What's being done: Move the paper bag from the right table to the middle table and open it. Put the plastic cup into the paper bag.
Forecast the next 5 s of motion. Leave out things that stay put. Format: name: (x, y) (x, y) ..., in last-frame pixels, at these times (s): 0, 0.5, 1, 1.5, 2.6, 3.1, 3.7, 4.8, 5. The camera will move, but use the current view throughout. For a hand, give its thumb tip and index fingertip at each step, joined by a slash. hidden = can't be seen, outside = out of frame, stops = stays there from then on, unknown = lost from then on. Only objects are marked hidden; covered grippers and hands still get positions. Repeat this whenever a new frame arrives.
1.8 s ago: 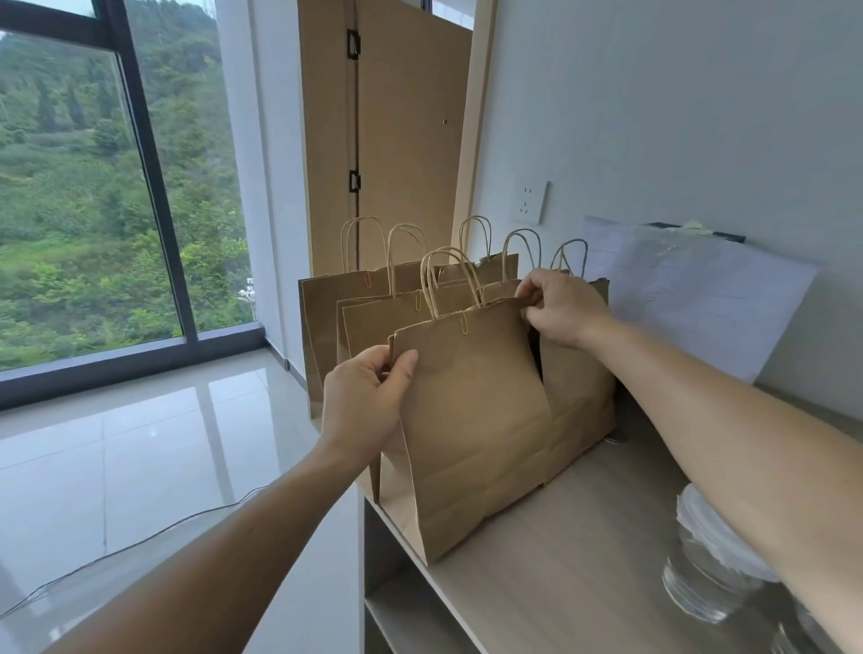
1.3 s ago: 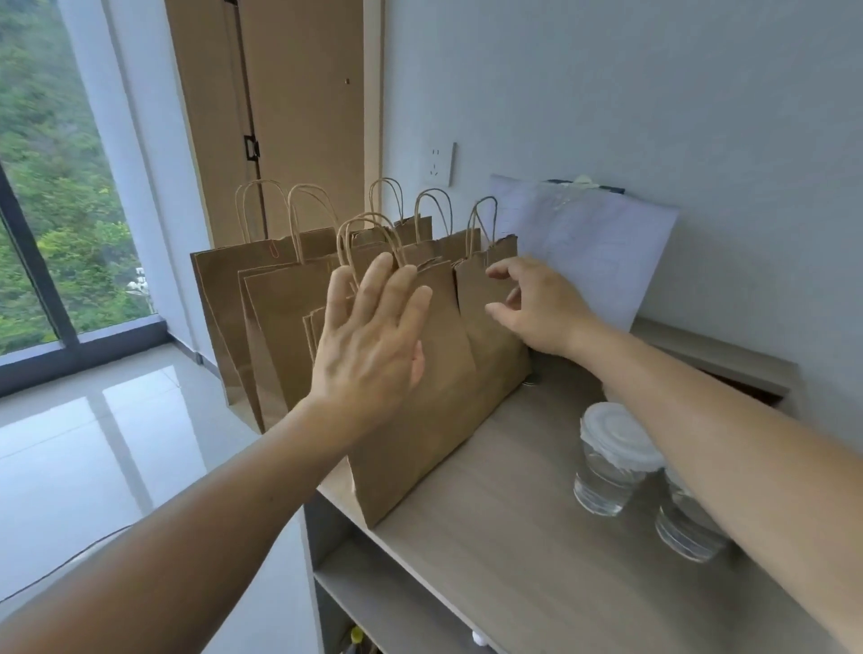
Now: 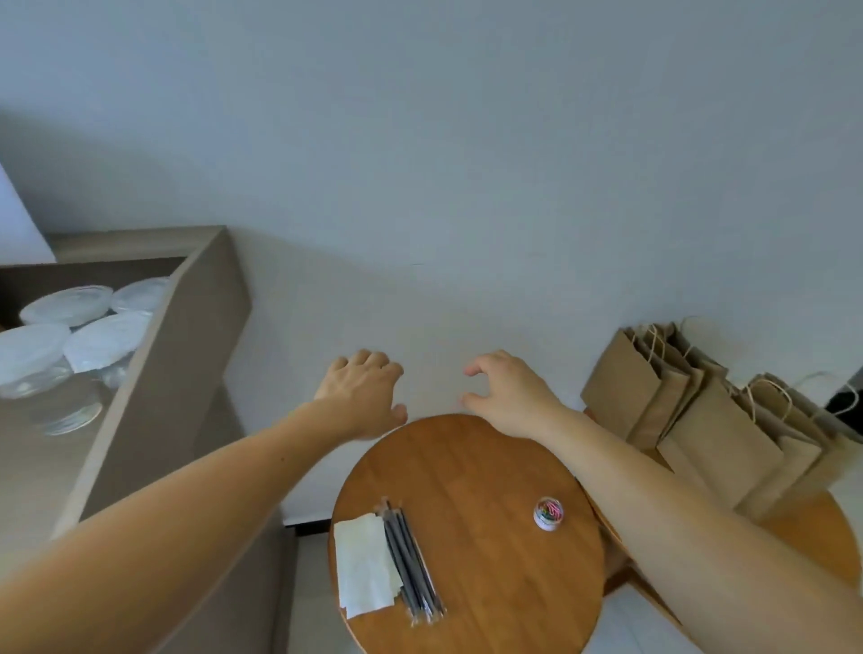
brown paper bag: (631, 388) (631, 388) (640, 368) (640, 381) (482, 481) (483, 474) (492, 493) (478, 487) (478, 487)
left hand: (409, 403)/(400, 364) (522, 389)/(517, 364) (577, 377)/(565, 359) (583, 395)/(568, 379) (474, 495)/(455, 482) (509, 488)/(472, 484) (418, 498)/(427, 510) (431, 450)/(413, 423) (411, 407)/(385, 376)
right hand: (459, 393)/(464, 367) (580, 403)/(587, 385) (656, 374)/(672, 367) (667, 376)/(670, 381) (506, 490)/(517, 492) (491, 468)/(500, 480) (541, 471)/(544, 474) (494, 422)/(487, 405) (459, 383)/(449, 367)

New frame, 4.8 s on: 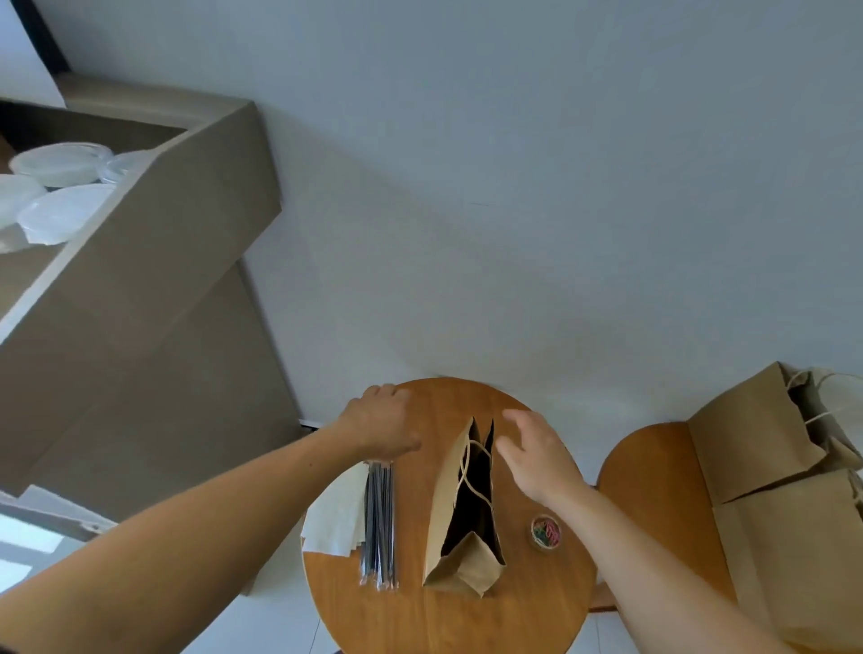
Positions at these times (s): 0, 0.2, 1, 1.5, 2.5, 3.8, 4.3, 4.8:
brown paper bag: (464, 515) (464, 515) (464, 515) (464, 515) (464, 515) (473, 515) (474, 515) (488, 491)
clear lidded plastic cup: (11, 209) (11, 209) (11, 209) outside (167, 32) (493, 414) (476, 492) (458, 498)
left hand: (414, 436)/(409, 396) (400, 384)/(386, 336) outside outside (77, 112)/(56, 23) (442, 484)/(436, 513) (434, 486)/(437, 505) (430, 492)/(434, 499)
right hand: (499, 432)/(501, 406) (467, 376)/(465, 349) (49, 193)/(58, 146) outside (139, 54)/outside (480, 434)/(499, 365) (484, 521)/(452, 451) (464, 526)/(458, 460)

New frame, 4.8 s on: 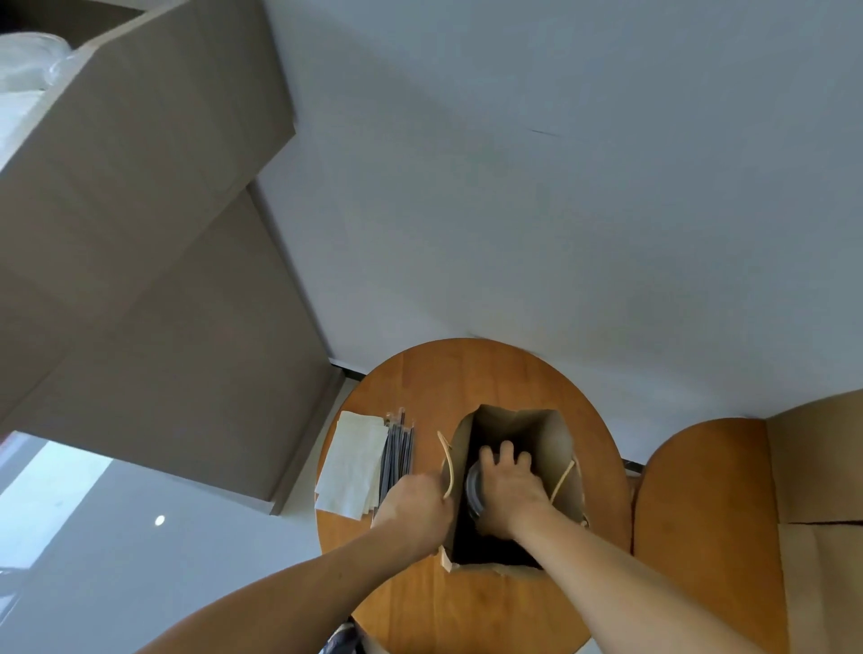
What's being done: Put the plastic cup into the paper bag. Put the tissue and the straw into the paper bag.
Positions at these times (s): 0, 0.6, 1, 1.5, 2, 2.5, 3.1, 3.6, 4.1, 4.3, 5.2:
brown paper bag: (512, 492) (509, 485) (506, 480) (495, 499) (487, 496) stops
white tissue: (351, 464) (351, 464) (351, 464) (351, 464) (351, 464) (351, 464) (348, 464) (346, 461) (353, 482) (356, 479) (341, 500)
left hand: (444, 489)/(448, 495) (444, 493)/(450, 491) (443, 478)/(447, 485) (472, 514)/(461, 477) (358, 415)/(366, 402) (317, 456)/(314, 439) (319, 473)/(314, 459) (325, 462)/(320, 456) (351, 456)/(353, 469) (352, 463)/(358, 470) (340, 486)/(343, 485)
right hand: (480, 521)/(482, 446) (463, 505)/(474, 450) (461, 515)/(476, 445) (506, 431)/(499, 403) (384, 389)/(387, 377) (356, 463)/(371, 476) (370, 457)/(373, 471) (361, 457)/(364, 448) (364, 462)/(364, 460) (371, 461)/(372, 461) (404, 502)/(402, 508)

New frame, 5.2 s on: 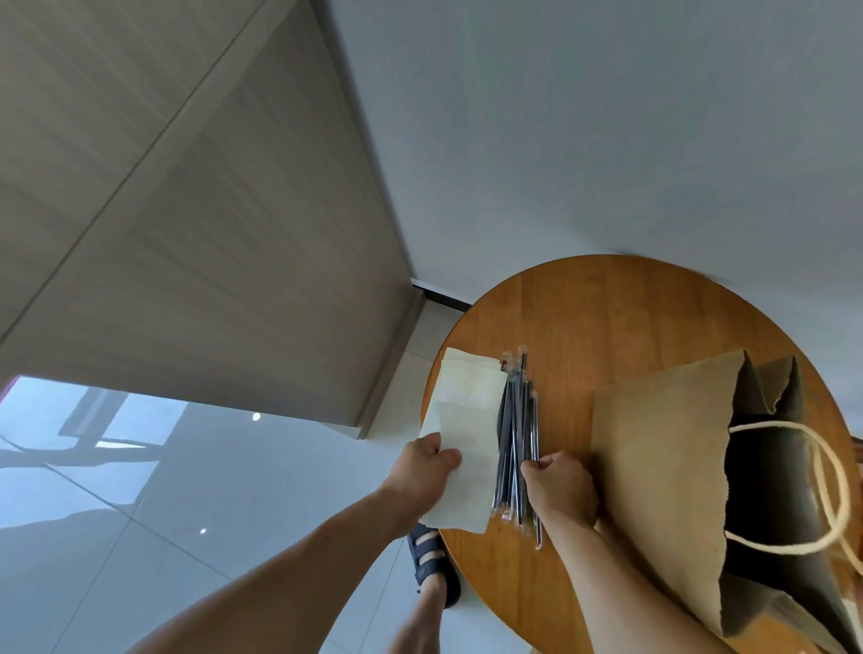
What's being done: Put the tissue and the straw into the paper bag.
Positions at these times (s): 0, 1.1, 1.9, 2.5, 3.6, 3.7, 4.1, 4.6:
brown paper bag: (708, 492) (708, 492) (708, 492) (708, 492) (701, 518) (696, 508) (727, 485) (715, 484)
white tissue: (462, 468) (477, 431) (655, 463) outside (763, 430) (757, 461) (725, 487) (696, 446)
wrapped black straw: (535, 465) (505, 415) (624, 408) outside (696, 428) (693, 443) (684, 492) hidden
left hand: (459, 449)/(461, 446) (471, 414)/(483, 409) (607, 367)/(610, 359) (731, 410)/(722, 426) (669, 484)/(685, 540) (666, 484)/(680, 539) (668, 495)/(658, 510) (665, 488)/(668, 524)
right hand: (532, 466)/(531, 474) (492, 429)/(503, 416) (607, 411)/(642, 363) outside (722, 455)/(714, 440) (714, 476)/(707, 469) (665, 473)/(670, 466) (675, 467)/(683, 442)

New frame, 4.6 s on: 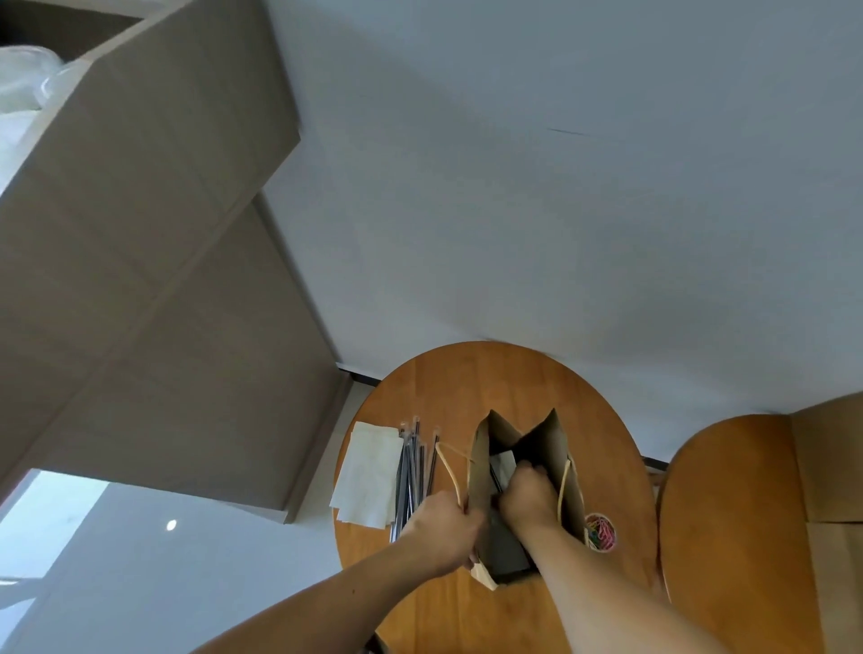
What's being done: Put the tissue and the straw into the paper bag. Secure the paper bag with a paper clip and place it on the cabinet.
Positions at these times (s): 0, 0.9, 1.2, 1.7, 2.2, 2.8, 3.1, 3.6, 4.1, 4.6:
brown paper bag: (523, 499) (512, 511) (513, 511) (525, 520) (525, 553) (550, 537) stops
left hand: (478, 500)/(481, 525) (545, 563)/(544, 513) (561, 572)/(537, 543) (512, 530)/(505, 536) (511, 525)/(496, 546) (534, 498)/(514, 508) (530, 492)/(505, 506) (538, 489)/(521, 500) (536, 495)/(521, 505) (534, 495)/(516, 505)
right hand: (505, 493)/(512, 475) (541, 462)/(529, 483) (547, 479)/(536, 491) (563, 491)/(569, 453) (565, 521)/(568, 509) (622, 476)/(612, 467) (627, 521)/(627, 541) (618, 532)/(616, 546) (616, 525)/(626, 545) (620, 514)/(619, 514)

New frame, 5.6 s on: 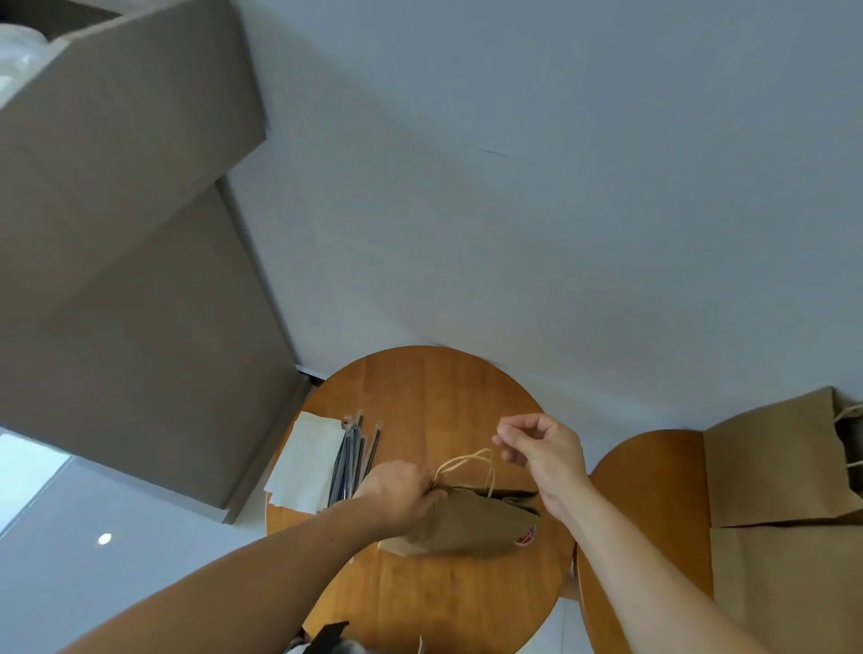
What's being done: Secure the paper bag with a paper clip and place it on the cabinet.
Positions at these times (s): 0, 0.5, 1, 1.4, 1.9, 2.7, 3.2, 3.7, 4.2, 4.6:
brown paper bag: (461, 521) (461, 519) (463, 517) (460, 517) (460, 519) (456, 521) (446, 516) stops
small paper clip: (496, 437) (494, 444) (497, 441) (485, 449) (473, 451) (512, 472) (461, 471) (459, 469) (457, 469) (457, 476)
left hand: (440, 485)/(416, 500) (441, 480)/(420, 497) (449, 477)/(430, 495) (457, 475)/(440, 485) (465, 459)/(467, 456) (451, 487)/(445, 486) (453, 473)/(445, 480) stops
right hand: (500, 431)/(502, 427) (493, 443)/(500, 445) (497, 439)/(495, 438) (486, 445)/(479, 444) (470, 447)/(469, 449) (514, 468)/(512, 465) (465, 463)/(455, 457) (462, 460)/(454, 453) (460, 461)/(456, 462) (458, 469)/(464, 475)

